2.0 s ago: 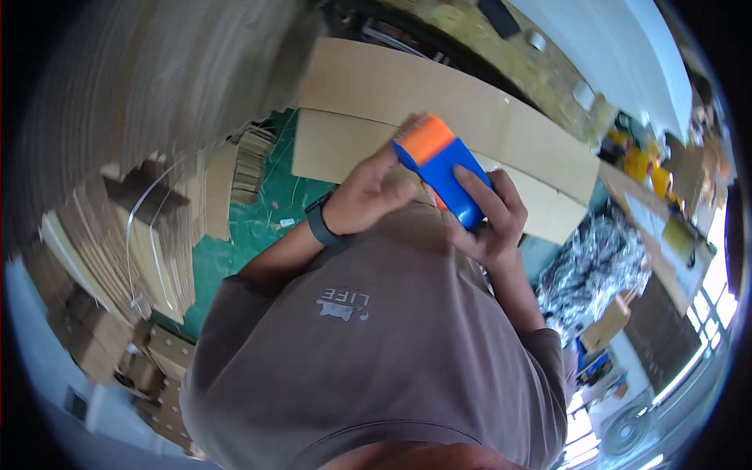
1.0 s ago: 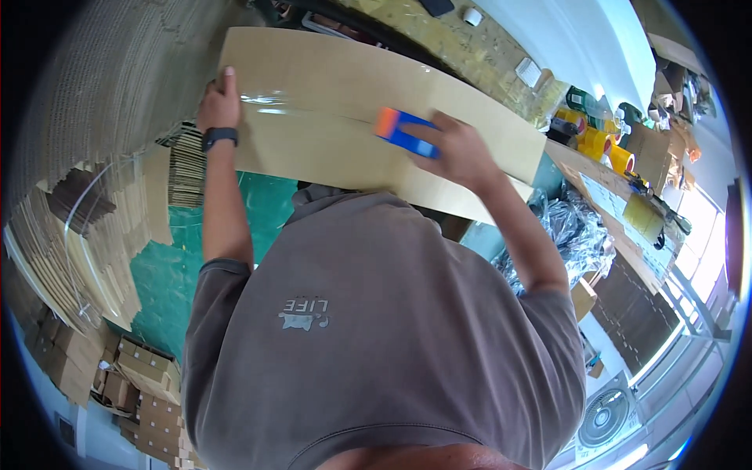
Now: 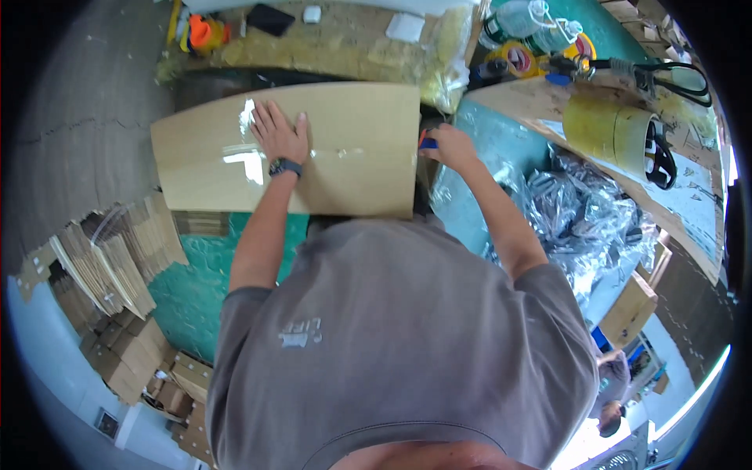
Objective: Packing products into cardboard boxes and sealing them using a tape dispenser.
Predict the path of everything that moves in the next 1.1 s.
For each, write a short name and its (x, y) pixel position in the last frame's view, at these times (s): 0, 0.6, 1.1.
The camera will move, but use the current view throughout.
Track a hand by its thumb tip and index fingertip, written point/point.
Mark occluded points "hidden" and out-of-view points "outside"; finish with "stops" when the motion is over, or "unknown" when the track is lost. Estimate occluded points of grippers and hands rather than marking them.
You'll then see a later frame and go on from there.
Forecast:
blue and orange tape dispenser: (429, 142) (425, 61) hidden
long cardboard box: (300, 150) (270, 152) (204, 174)
left hand: (304, 114)/(268, 98) (261, 130)/(233, 109) (96, 186)/(107, 168)
right hand: (427, 161)/(426, 144) (396, 117)/(433, 116) (477, 230)/(485, 201)

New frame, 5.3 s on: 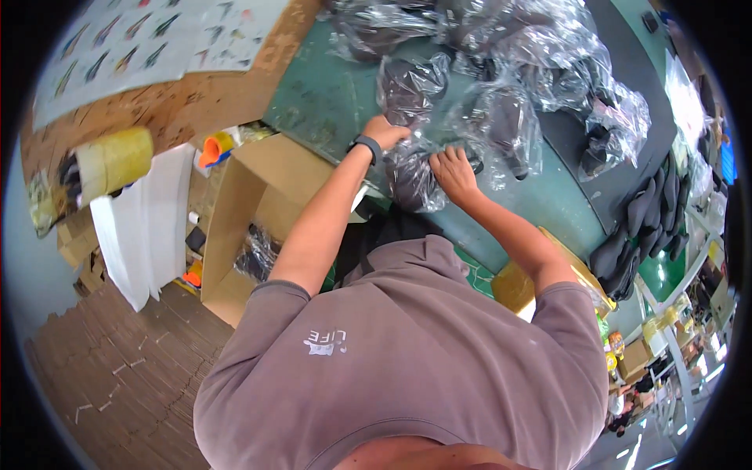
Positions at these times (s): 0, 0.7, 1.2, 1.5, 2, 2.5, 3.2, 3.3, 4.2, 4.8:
black saddle in plastic bag: (411, 89) (278, 226) (273, 236) stops
black saddle in plastic bag: (419, 176) (318, 191) (290, 224) (287, 222) (283, 231) stops
black saddle in plastic bag: hidden hidden (404, 190) (501, 119) (421, 158) (349, 234) (283, 192) (280, 200) (287, 207) (287, 207)
black saddle in plastic bag: hidden hidden hidden hidden (496, 33) (480, 52) (284, 206) (294, 202) (303, 201) (303, 201)
black saddle in plastic bag: hidden hidden hidden hidden (369, 40) (369, 40) hidden hidden (358, 47) (316, 138)
left hand: (405, 132)/(391, 124) (291, 242)/(291, 239) (286, 250)/(272, 245) (273, 239)/(258, 226) (417, 189)/(382, 154) (359, 278)/(344, 220) (305, 198)/(304, 205) (297, 203)/(296, 210) (298, 263)/(279, 252) (279, 265)/(273, 261)
right hand: (441, 169)/(436, 157) (284, 222)/(276, 212) (262, 253)/(251, 248) (493, 144)/(540, 129) (486, 117)/(478, 86) (501, 79)/(504, 67) (284, 191)/(283, 186) (292, 189)/(288, 183) (354, 57)/(341, 34) (303, 171)/(313, 159)

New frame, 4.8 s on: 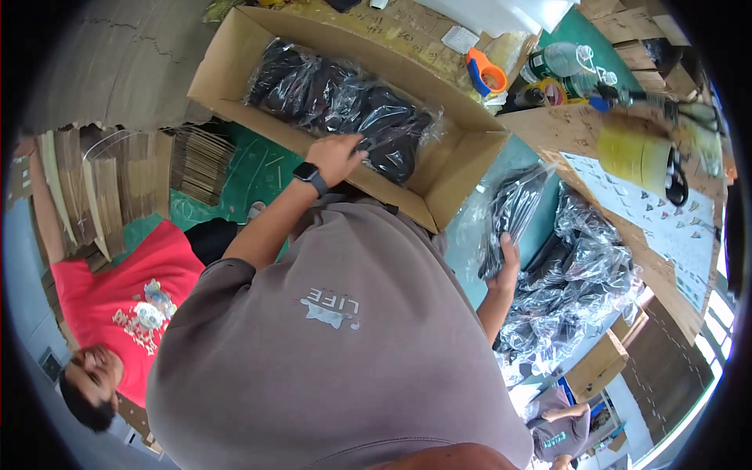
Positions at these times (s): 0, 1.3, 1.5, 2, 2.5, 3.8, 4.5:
black saddle in plastic bag: (511, 217) (437, 140) stops
white foam sheet: hidden hidden hidden hidden hidden outside (338, 103)
left hand: (363, 154)/(359, 138) (324, 132)/(321, 129) (327, 123)/(320, 120) (324, 137)/(319, 134) (261, 133)/(257, 118) outside (332, 148)/(334, 132)
right hand: (505, 227)/(498, 217) (424, 163)/(443, 143) (417, 159)/(428, 139) (395, 157)/(399, 131) (317, 112)/(327, 94) (427, 254)/(447, 258) (548, 265)/(548, 277)

